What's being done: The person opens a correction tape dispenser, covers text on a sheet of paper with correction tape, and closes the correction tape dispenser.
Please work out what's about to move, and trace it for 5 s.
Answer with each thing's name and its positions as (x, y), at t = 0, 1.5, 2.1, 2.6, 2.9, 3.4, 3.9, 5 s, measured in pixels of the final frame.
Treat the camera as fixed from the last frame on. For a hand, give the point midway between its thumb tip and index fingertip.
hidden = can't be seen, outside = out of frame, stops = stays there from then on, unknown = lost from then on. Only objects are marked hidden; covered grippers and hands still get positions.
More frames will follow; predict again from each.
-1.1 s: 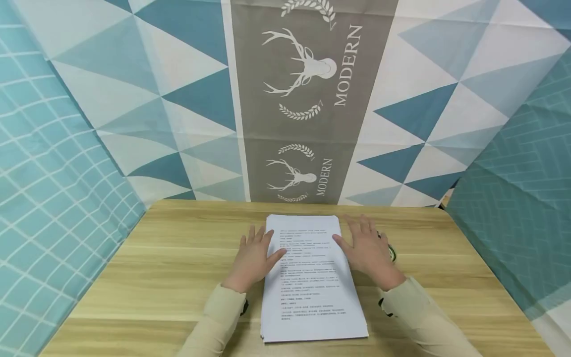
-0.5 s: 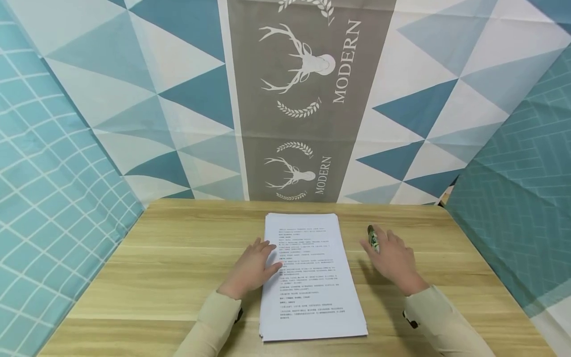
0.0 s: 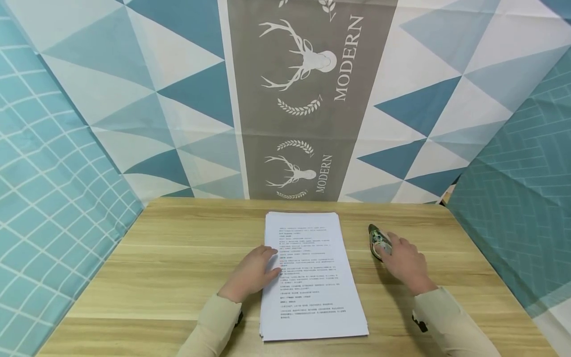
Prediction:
black and green correction tape dispenser: (379, 242) (377, 238) (377, 238) (377, 239) (371, 235) (344, 236) (319, 250) (322, 250)
small dark dispenser cap: (372, 228) (372, 226) (369, 227) (364, 226) (355, 224) (323, 231) (297, 252) (288, 255)
left hand: (273, 264) (272, 269) (271, 270) (271, 270) (272, 267) (277, 259) (292, 258) (289, 261)
right hand: (381, 242) (383, 254) (384, 245) (386, 242) (377, 238) (346, 242) (324, 257) (315, 258)

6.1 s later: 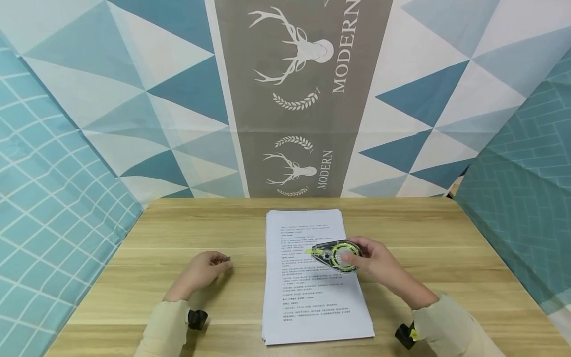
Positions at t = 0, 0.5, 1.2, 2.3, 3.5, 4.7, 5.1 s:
black and green correction tape dispenser: (335, 255) (341, 251) (343, 250) (344, 255) (320, 270) (318, 269) (301, 270)
left hand: (223, 265) (218, 266) (217, 258) (275, 269) stops
right hand: (337, 252) (342, 249) (344, 247) (344, 251) (314, 269) (309, 272) (292, 272)

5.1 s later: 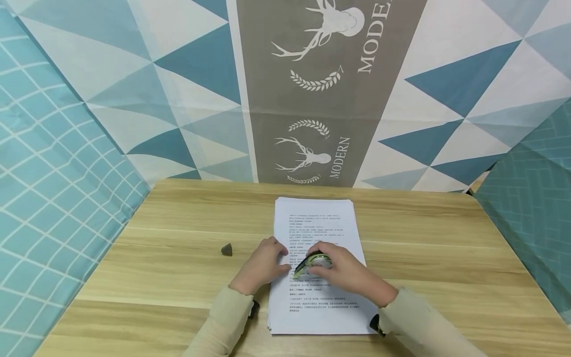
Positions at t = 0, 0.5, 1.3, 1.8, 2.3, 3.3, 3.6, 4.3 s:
black and green correction tape dispenser: (312, 265) (306, 265) (304, 263) (314, 263) (327, 263) (344, 258) (346, 254) (324, 239)
left hand: (283, 264) (282, 264) (283, 263) (283, 263) (283, 262) (283, 254) stops
right hand: (303, 266) (296, 268) (296, 267) (307, 267) (320, 266) (335, 260) (336, 255) (315, 240)

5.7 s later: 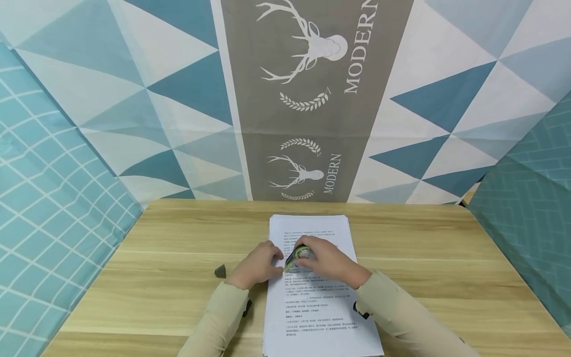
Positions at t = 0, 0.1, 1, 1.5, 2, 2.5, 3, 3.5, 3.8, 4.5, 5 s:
black and green correction tape dispenser: (298, 256) (298, 257) (311, 255) (320, 256) (327, 256) (332, 256) (337, 256) (340, 256) (345, 255) (356, 262) (360, 269)
left hand: (276, 267) (276, 267) (276, 267) (276, 268) (276, 268) (276, 267) (276, 268) (276, 268) (276, 268) (269, 272) (241, 275)
right hand: (289, 259) (289, 259) (303, 258) (313, 258) (320, 257) (326, 257) (330, 258) (334, 257) (338, 257) (350, 261) (354, 265)

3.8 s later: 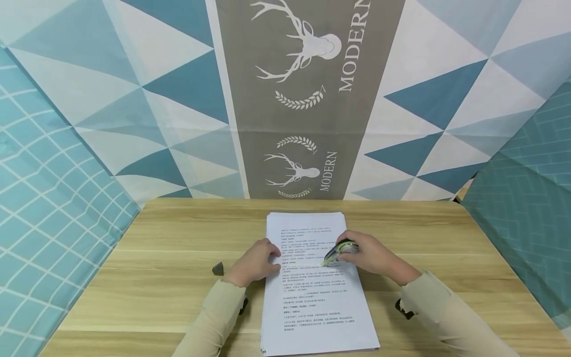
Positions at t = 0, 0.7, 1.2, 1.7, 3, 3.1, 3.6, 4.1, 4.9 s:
black and green correction tape dispenser: (341, 252) (351, 258) (356, 265) (359, 271) (359, 273) (358, 271) (355, 272) (349, 272) (340, 277)
small dark dispenser cap: (218, 269) (218, 269) (218, 269) (218, 269) (221, 268) (225, 264) (247, 262) (274, 266) (298, 276)
left hand: (273, 265) (266, 269) (238, 272) (217, 272) (217, 273) (223, 269) (243, 266) (271, 272) (296, 281)
right hand: (333, 254) (345, 257) (349, 261) (353, 264) (353, 265) (353, 264) (351, 263) (346, 264) (336, 269)

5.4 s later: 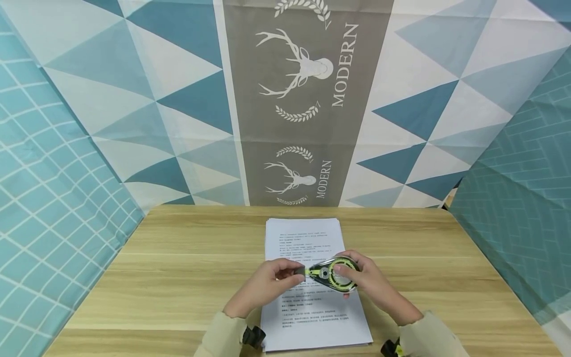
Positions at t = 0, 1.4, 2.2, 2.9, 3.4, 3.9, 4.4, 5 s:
black and green correction tape dispenser: (333, 274) (330, 276) (328, 279) (328, 279) (328, 281) (325, 284) (323, 289) (337, 276)
small dark dispenser cap: (300, 272) (301, 275) (302, 277) (301, 277) (303, 278) (298, 280) (297, 280) (315, 261)
left hand: (299, 277) (301, 281) (301, 283) (302, 284) (304, 285) (299, 286) (298, 286) (282, 279)
right hand: (329, 266) (324, 270) (323, 271) (323, 273) (324, 275) (320, 278) (319, 282) (336, 268)

